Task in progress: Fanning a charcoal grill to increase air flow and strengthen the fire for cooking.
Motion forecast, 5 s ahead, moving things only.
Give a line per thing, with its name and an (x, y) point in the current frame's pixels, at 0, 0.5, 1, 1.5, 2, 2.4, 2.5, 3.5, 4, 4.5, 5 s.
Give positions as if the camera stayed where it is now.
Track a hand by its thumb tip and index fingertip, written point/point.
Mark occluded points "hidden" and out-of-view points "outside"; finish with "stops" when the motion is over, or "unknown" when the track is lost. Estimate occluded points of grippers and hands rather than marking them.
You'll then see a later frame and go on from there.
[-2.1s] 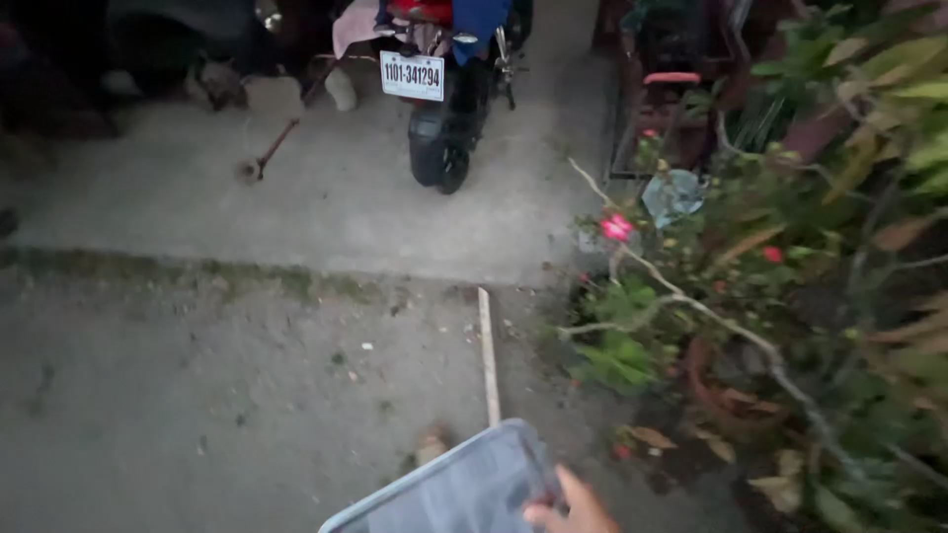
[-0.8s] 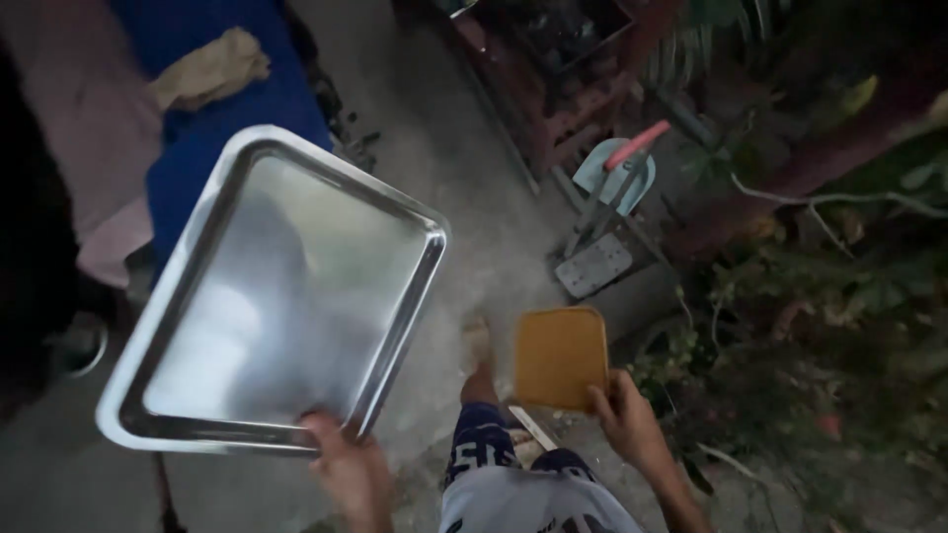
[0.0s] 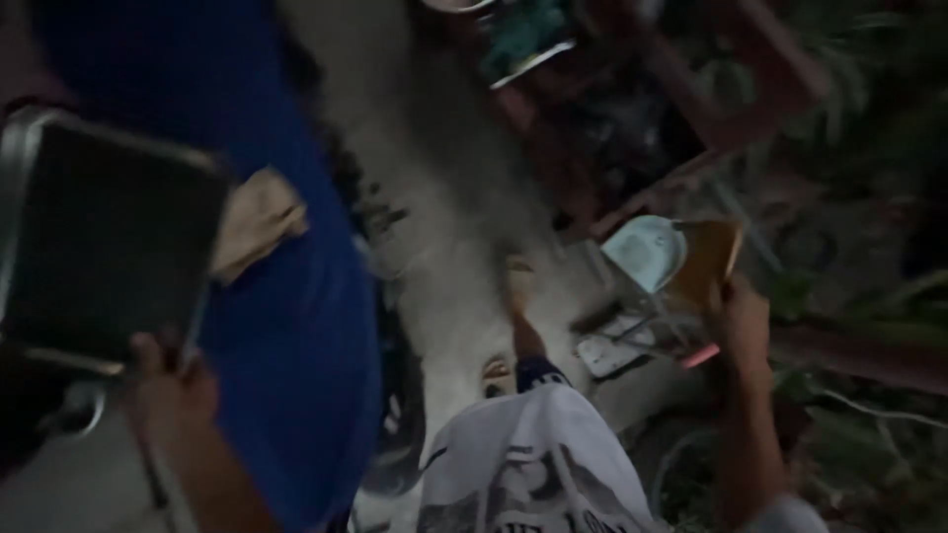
rectangular steel tray: (104, 240) (158, 154) (308, 83) (381, 100) (407, 99) (423, 107) (424, 107) (416, 104) (417, 105) (412, 96) (407, 109)
orange plastic lid: (702, 264) (734, 131) (659, 141) (619, 147) (719, 135) (705, 122) (621, 142) (691, 127) (611, 156) (658, 132) (655, 121)
left hand: (142, 332)/(183, 336) (181, 218)/(207, 229) (273, 127)/(272, 149) (339, 128)/(333, 132) (365, 131)/(360, 141) (381, 137)/(376, 146) (383, 136)/(378, 145) (380, 133)/(374, 149) (377, 131)/(373, 146) (374, 125)/(371, 139) (367, 137)/(366, 148)
right hand: (705, 283)/(712, 292) (695, 167)/(699, 177) (667, 162)/(663, 177) (657, 161)/(660, 181) (676, 156)/(676, 176) (671, 158)/(670, 175) (670, 154)/(671, 173) (674, 153)/(677, 168) (656, 154)/(660, 174) (681, 138)/(681, 172) (684, 136)/(689, 159)

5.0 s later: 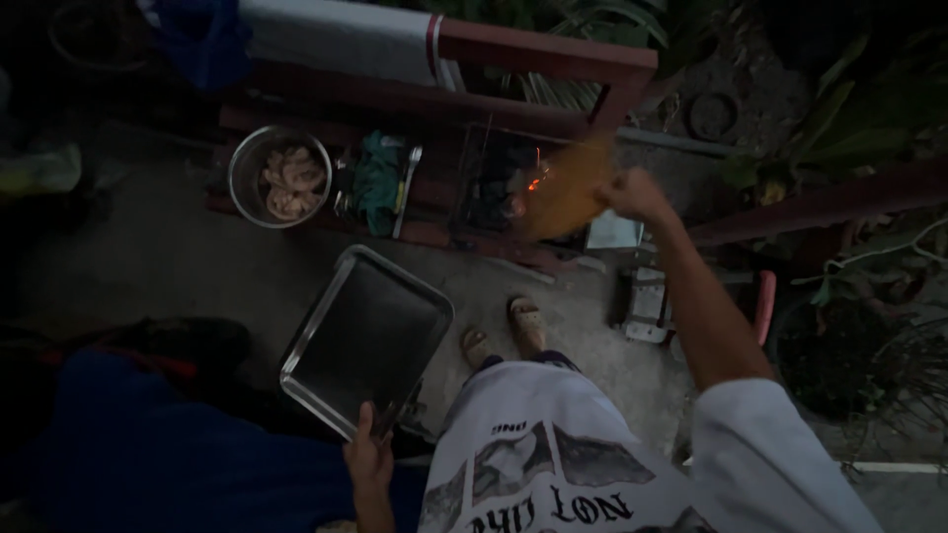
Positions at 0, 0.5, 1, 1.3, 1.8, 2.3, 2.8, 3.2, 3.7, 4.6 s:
rectangular steel tray: (367, 343) (367, 339) (368, 325) (368, 332) (360, 336) (369, 339) (424, 354) (484, 385) (412, 332) (263, 175)
orange plastic lid: (567, 190) (534, 199) (630, 174) (537, 230) (557, 229) (618, 164) (626, 125) (626, 116) (635, 119) (596, 199)
left hand: (365, 403)/(366, 402) (364, 399)/(367, 399) (362, 387)/(368, 388) (364, 388)/(366, 389) (360, 395)/(365, 398) (369, 399)/(368, 401) (436, 415)/(444, 424) (500, 444)/(509, 440) (444, 387)/(435, 384) (316, 230)/(302, 219)
right hand: (600, 183)/(624, 200) (582, 191)/(605, 210) (594, 208)/(612, 225) (593, 218)/(596, 227) (591, 220)/(593, 222) (610, 213)/(610, 205) (632, 171)/(638, 165) (627, 161)/(616, 140) (643, 159)/(638, 152) (628, 215)/(652, 206)

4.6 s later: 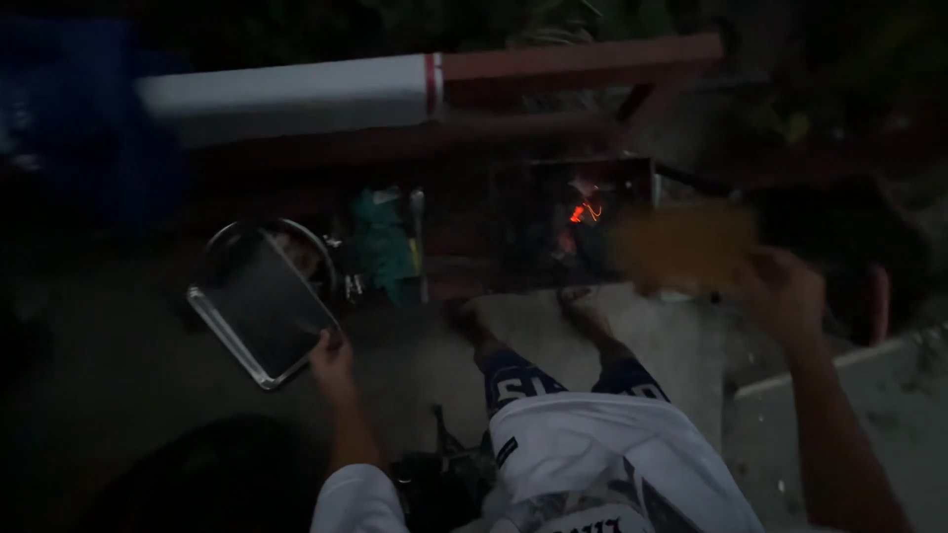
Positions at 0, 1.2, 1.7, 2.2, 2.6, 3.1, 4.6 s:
rectangular steel tray: (264, 305) (255, 279) (267, 279) stops
orange plastic lid: (684, 247) (705, 249) (645, 244) (642, 274) (639, 298) (682, 369) (593, 165)
left hand: (344, 339)/(323, 331) (325, 307)/(327, 302) (340, 322)/(348, 326) (440, 412)/(449, 409) (519, 379)/(495, 369) (677, 355)/(659, 330) (554, 186)/(533, 181)
right hand: (740, 268)/(759, 247) (694, 273)/(710, 270) (702, 267)/(715, 258) (699, 263)/(708, 260) (690, 258)/(681, 243) (696, 341)/(675, 327) (651, 436)/(644, 428)

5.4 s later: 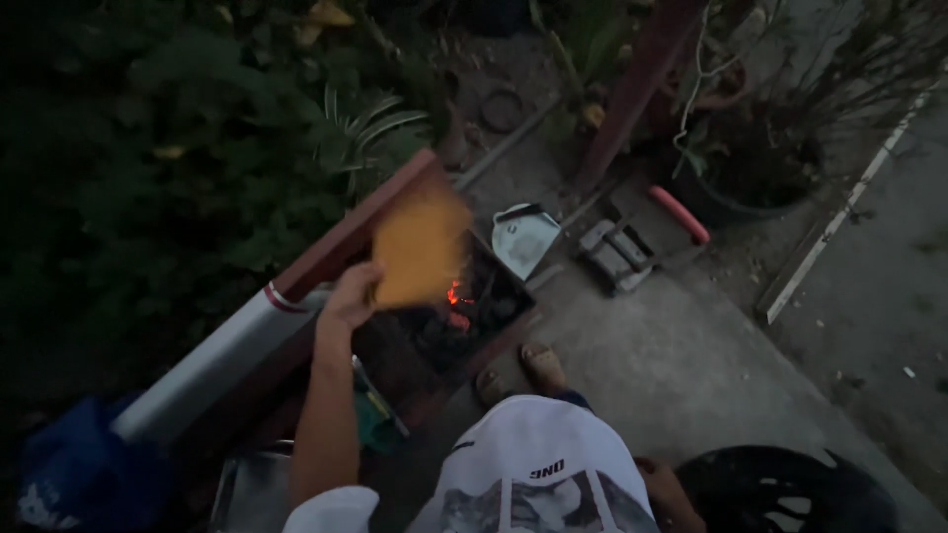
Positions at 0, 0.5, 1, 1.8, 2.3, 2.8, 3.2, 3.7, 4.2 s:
orange plastic lid: (419, 249) (524, 355) (508, 288) (509, 314) (495, 308) (494, 290) (504, 338) stops
left hand: (380, 265)/(392, 264) (479, 356)/(484, 348) (452, 424)/(444, 422) (606, 489)/(620, 490) (551, 500)/(567, 502) (539, 501)/(558, 513) (519, 498)/(520, 500) (528, 506)/(528, 504) (535, 504)/(535, 503)
right hand: (621, 466)/(623, 464) (576, 371)/(577, 349) (547, 287)/(557, 283) (506, 267)/(509, 260) (508, 274)/(508, 266) (521, 281)/(519, 272) (523, 288)/(519, 277) stops

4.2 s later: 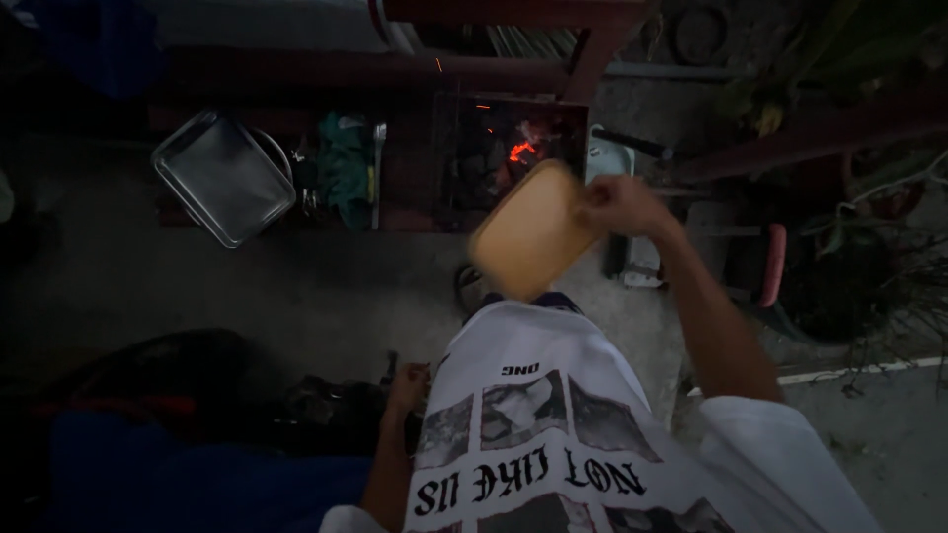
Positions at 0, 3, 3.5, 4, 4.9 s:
orange plastic lid: (536, 230) (646, 212) (637, 214) (599, 234) (616, 167)
right hand: (587, 208)/(592, 199) (623, 241)/(623, 241) (629, 244)/(630, 239) (637, 252)/(632, 237) (585, 216)/(591, 209)

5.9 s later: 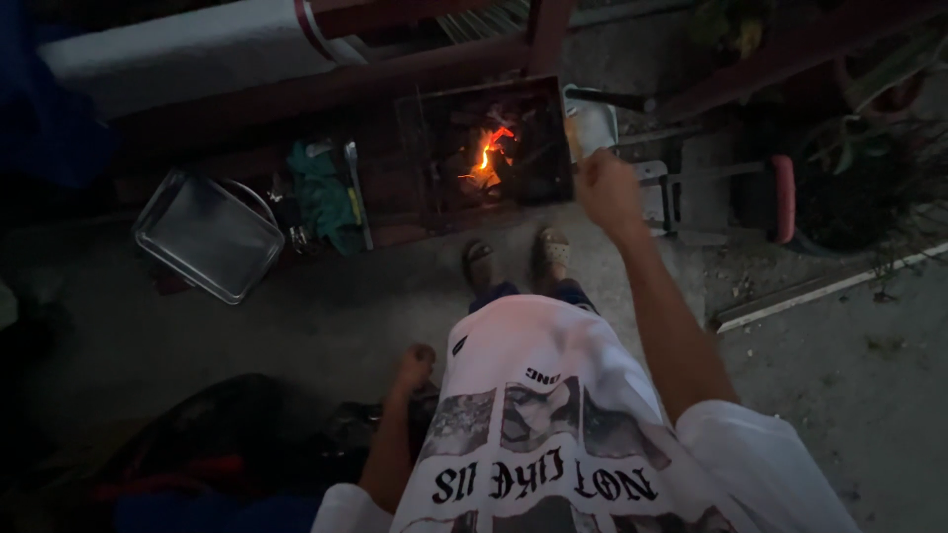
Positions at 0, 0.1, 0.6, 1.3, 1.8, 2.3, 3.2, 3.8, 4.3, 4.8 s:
orange plastic lid: (575, 144) (507, 211) (499, 205) (520, 191) (516, 176) (534, 167) (504, 196) (527, 176) (536, 158) (513, 213)
right hand: (568, 187)/(575, 177) (556, 191)/(564, 183) (548, 186)/(558, 173) (564, 178)/(575, 161) (565, 169)/(571, 158) (558, 169)/(563, 156) (554, 170)/(556, 154) (555, 175)/(555, 158) (565, 165)/(563, 152) (557, 185)/(557, 172)

